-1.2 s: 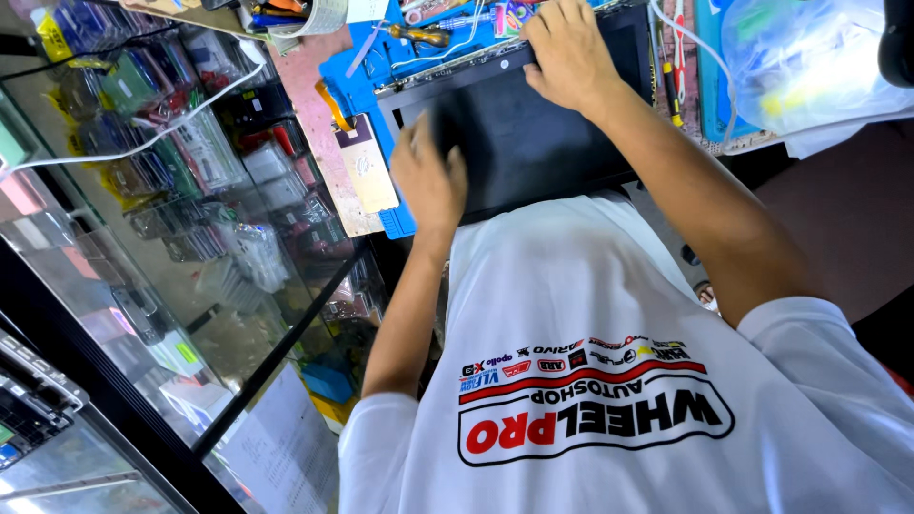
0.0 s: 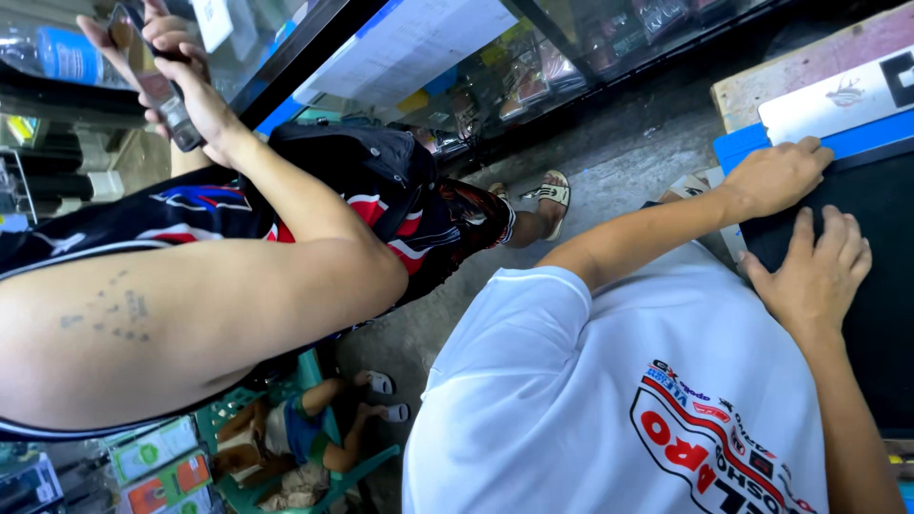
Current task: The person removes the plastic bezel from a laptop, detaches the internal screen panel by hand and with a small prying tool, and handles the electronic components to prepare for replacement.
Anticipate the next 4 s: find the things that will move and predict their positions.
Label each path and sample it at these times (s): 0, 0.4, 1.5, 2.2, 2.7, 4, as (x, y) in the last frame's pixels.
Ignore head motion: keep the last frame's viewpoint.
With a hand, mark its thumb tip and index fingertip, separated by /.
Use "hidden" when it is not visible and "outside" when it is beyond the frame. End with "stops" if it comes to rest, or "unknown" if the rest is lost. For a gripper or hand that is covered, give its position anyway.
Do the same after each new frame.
black plastic laptop screen bezel: (850, 271) outside outside outside outside outside
left hand: (817, 180)/(821, 161) (837, 173)/(826, 155) (886, 198)/(897, 197) (897, 174)/outside outside (494, 41)/outside
right hand: (749, 258)/(807, 225) (799, 244)/(881, 187) (884, 344)/outside outside outside outside

